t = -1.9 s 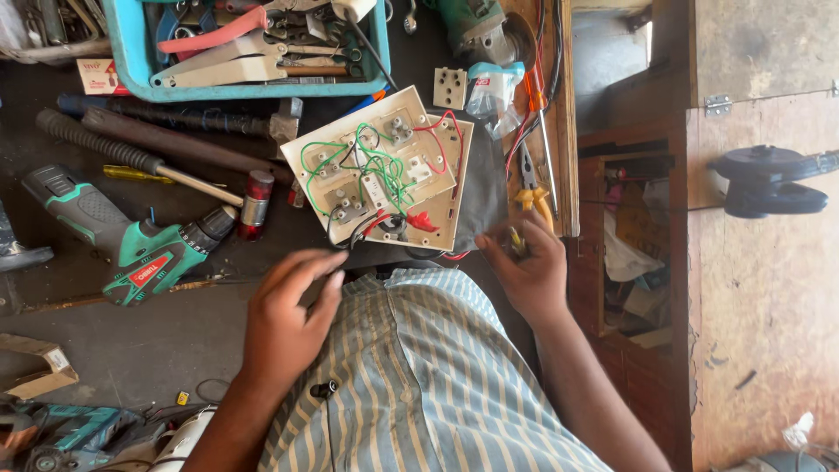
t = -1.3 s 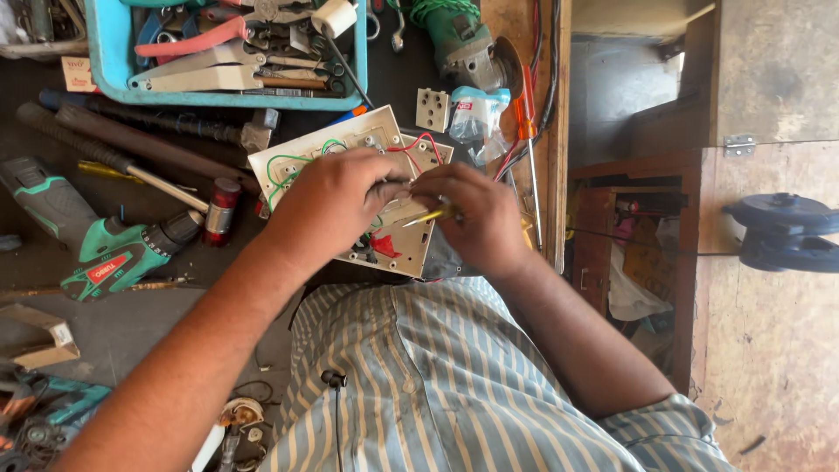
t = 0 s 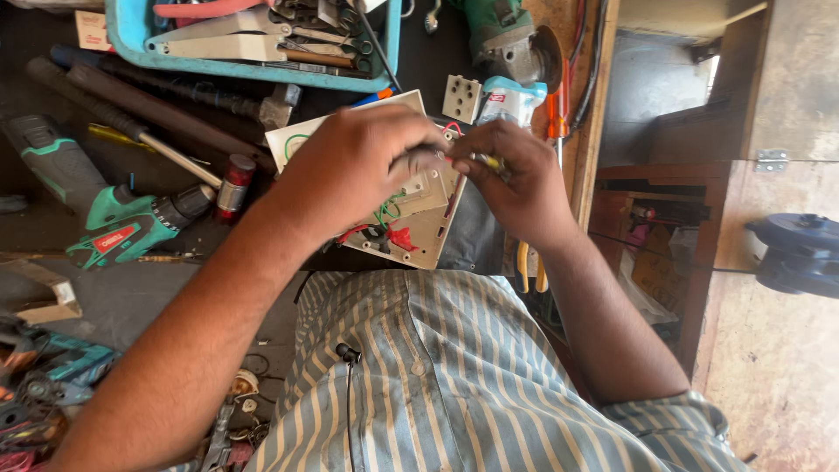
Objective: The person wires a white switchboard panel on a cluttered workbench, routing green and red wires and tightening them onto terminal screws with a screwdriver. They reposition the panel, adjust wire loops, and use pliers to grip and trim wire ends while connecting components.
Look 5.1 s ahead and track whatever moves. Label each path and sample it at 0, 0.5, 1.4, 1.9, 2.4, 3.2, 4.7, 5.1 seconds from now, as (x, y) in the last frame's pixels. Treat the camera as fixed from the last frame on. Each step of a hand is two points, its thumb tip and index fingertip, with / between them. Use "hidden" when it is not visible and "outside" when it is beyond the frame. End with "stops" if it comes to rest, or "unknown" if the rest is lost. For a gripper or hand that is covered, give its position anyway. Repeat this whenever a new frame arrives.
yellow tester screwdriver: (482, 160) (464, 148) (467, 165) (434, 130) (425, 142) (424, 143) (390, 175) (407, 163)
short red wire: (446, 151) (436, 148) (430, 147) (430, 147) (430, 147) (430, 147) (434, 151) (443, 168)
left hand: (443, 166)/(439, 149) (420, 143)/(416, 137) (339, 139)/(339, 112) (305, 124)/(299, 111) (303, 126)/(298, 117) (303, 126)/(297, 122) (400, 187)/(402, 161) (424, 209)/(418, 162)
right hand: (460, 166)/(460, 157) (440, 159)/(445, 145) (433, 193)/(450, 130) (425, 145)/(433, 124) (427, 152)/(421, 134) (430, 152)/(419, 132) (421, 198)/(425, 185) (448, 202)/(454, 189)

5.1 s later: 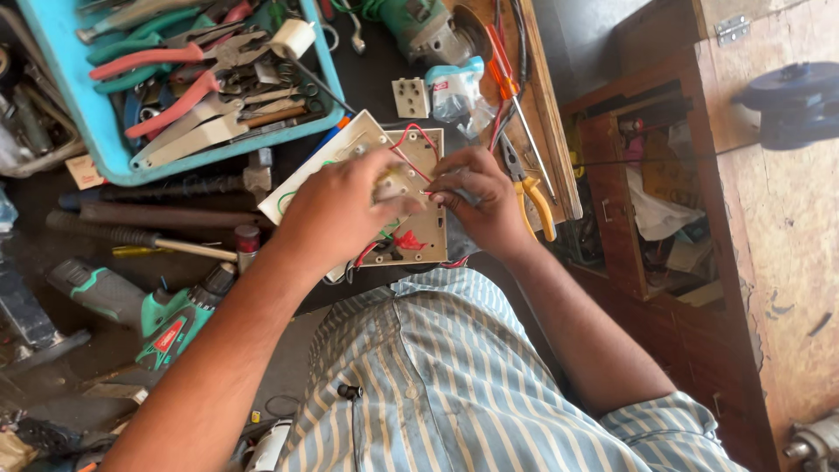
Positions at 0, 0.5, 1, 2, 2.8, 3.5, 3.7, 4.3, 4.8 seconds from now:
yellow tester screwdriver: (384, 177) (366, 191) (365, 189) hidden hidden hidden hidden hidden hidden
short red wire: (417, 168) (422, 163) (419, 158) (416, 155) (418, 156) (412, 148) (406, 143) (409, 148) (405, 141)
left hand: (414, 211)/(393, 172) (375, 195)/(361, 180) (370, 199)/(354, 161) (385, 204)/(428, 166) (405, 206)/(453, 166) (429, 205)/(447, 155) (430, 213)/(458, 173) (422, 196)/(437, 152) (423, 203)/(436, 167)
right hand: (434, 195)/(433, 182) (430, 209)/(432, 202) (428, 202)/(435, 203) (424, 203)/(430, 195) (425, 197)/(428, 175) (424, 203)/(427, 185) (422, 205)/(424, 179) (426, 203)/(427, 192) (424, 205)/(424, 185)

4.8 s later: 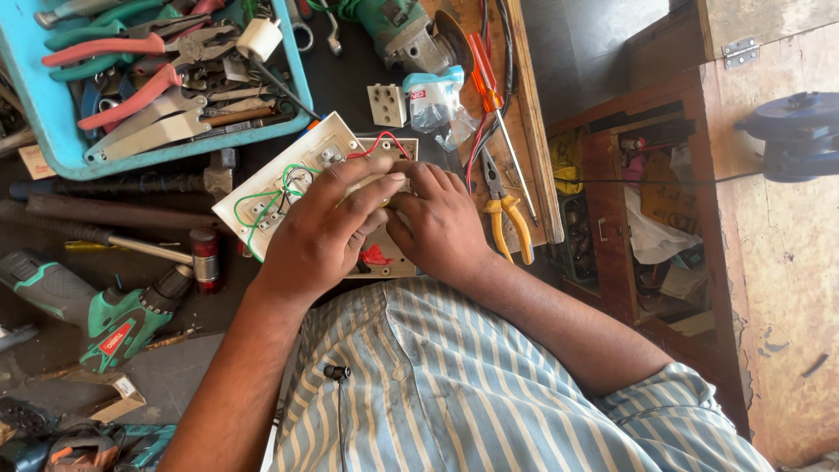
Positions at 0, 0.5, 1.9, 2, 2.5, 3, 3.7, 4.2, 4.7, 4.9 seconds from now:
yellow tester screwdriver: hidden hidden (368, 195) (350, 187) (270, 154) (219, 128) (363, 193) (362, 197) stops
short red wire: (367, 152) (368, 155) (361, 151) (361, 151) (357, 160) (353, 143) (371, 169) stops
left hand: (381, 220)/(389, 185) (381, 203)/(395, 155) (386, 212)/(372, 171) (388, 197)/(386, 166) (286, 149)/(280, 139) (255, 136)/(228, 88) (374, 200)/(375, 171) (363, 200)/(368, 174) (365, 207)/(370, 182) (363, 209)/(367, 185)
right hand: (389, 220)/(391, 199) (387, 216)/(388, 200) (384, 215)/(387, 201) (383, 212)/(385, 198) (379, 208)/(384, 202) (378, 210)/(389, 199) (377, 237)/(383, 162) (376, 220)/(376, 179) (378, 212)/(372, 174) (378, 212)/(372, 174)

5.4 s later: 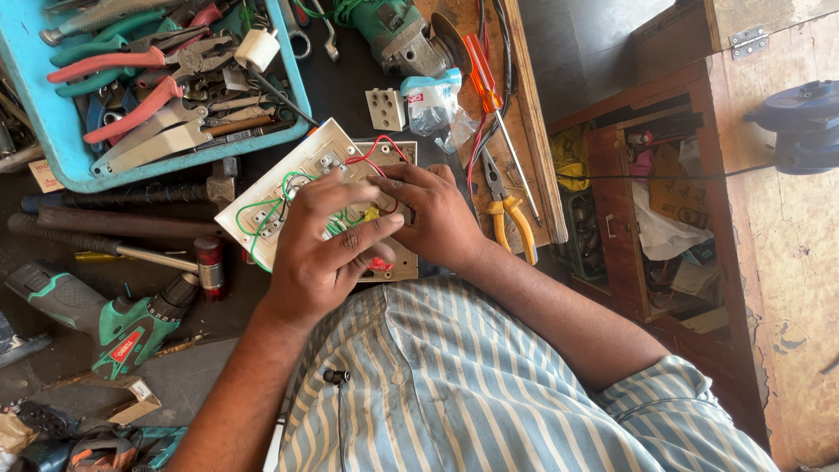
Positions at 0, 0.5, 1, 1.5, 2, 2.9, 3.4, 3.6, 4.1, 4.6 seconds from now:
left hand: (391, 242)/(394, 216) (396, 230)/(410, 211) (394, 223)/(407, 194) (362, 214)/(379, 182) (364, 211)/(385, 179) (364, 211)/(388, 184) (404, 233)/(395, 205) (383, 225)/(400, 199) (395, 235)/(415, 207) (394, 228)/(413, 209)
right hand: (381, 225)/(373, 182) (406, 226)/(383, 193) (380, 218)/(382, 194) (381, 210)/(374, 192) (376, 209)/(373, 185) (377, 211)/(373, 185) (372, 224)/(379, 196) (381, 223)/(377, 206) (393, 216)/(384, 207) (403, 212)/(385, 205)

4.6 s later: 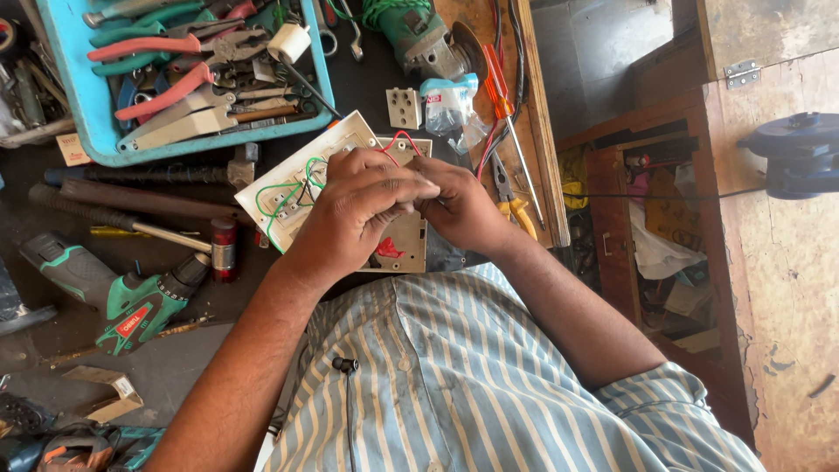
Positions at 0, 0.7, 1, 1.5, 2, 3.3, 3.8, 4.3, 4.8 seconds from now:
white switchboard panel: (326, 187) (326, 187) (321, 191) (304, 190) (274, 199) (282, 203) (279, 203) (287, 198) (288, 207)
yellow tester screwdriver: hidden (413, 186) (416, 185) (418, 196) (412, 200) (396, 203) (399, 201) (422, 190) (431, 192)
left hand: (410, 213)/(431, 193) (309, 193)/(289, 143) (257, 207)/(209, 166) (258, 199)/(240, 164) (240, 196)/(214, 157) (248, 195)/(218, 154) (252, 198)/(222, 162) (253, 193)/(224, 158) (243, 200)/(220, 166)
right hand: (416, 204)/(400, 195) (411, 203)/(404, 165) (412, 201)/(412, 172) (423, 205)/(433, 187) (410, 203)/(422, 189) (414, 213)/(410, 197) (399, 212)/(422, 209) (412, 193)/(447, 200) (428, 204)/(448, 192)

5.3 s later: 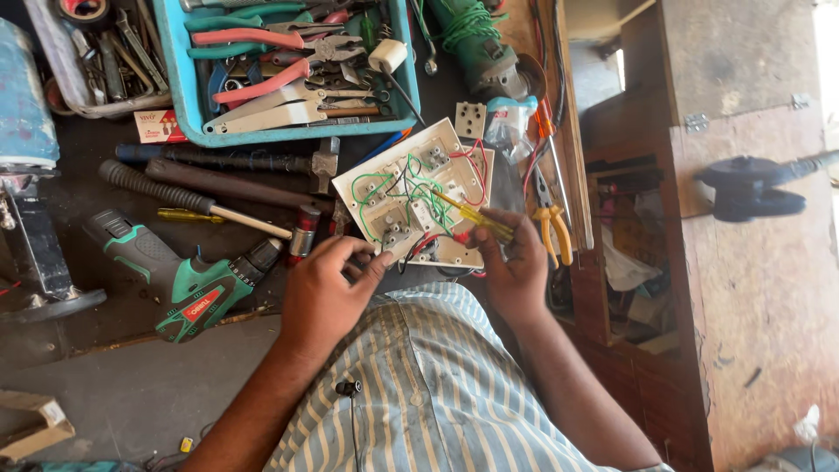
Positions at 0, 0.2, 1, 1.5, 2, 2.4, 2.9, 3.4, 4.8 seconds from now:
white switchboard panel: (409, 191) (409, 191) (413, 192) (426, 190) (426, 190) (420, 192) (423, 188) (423, 188) (412, 189)
yellow tester screwdriver: (475, 215) (461, 213) (478, 190) (478, 222) (335, 246) (360, 267) (336, 256) (386, 232) (408, 223)
left hand: (386, 260)/(369, 252) (384, 250)/(373, 246) (387, 248)/(376, 245) (451, 253)/(462, 205) (360, 237)/(335, 220) (380, 250)/(368, 258) (361, 246)/(338, 230) (390, 234)/(383, 214) (390, 243)/(407, 204)
right hand: (478, 232)/(484, 216) (475, 229)/(483, 217) (487, 200)/(486, 185) (466, 232)/(477, 210) (457, 255)/(434, 245) (456, 275)/(428, 262) (467, 271)/(442, 262) (481, 226)/(478, 213) (484, 189)/(483, 182)

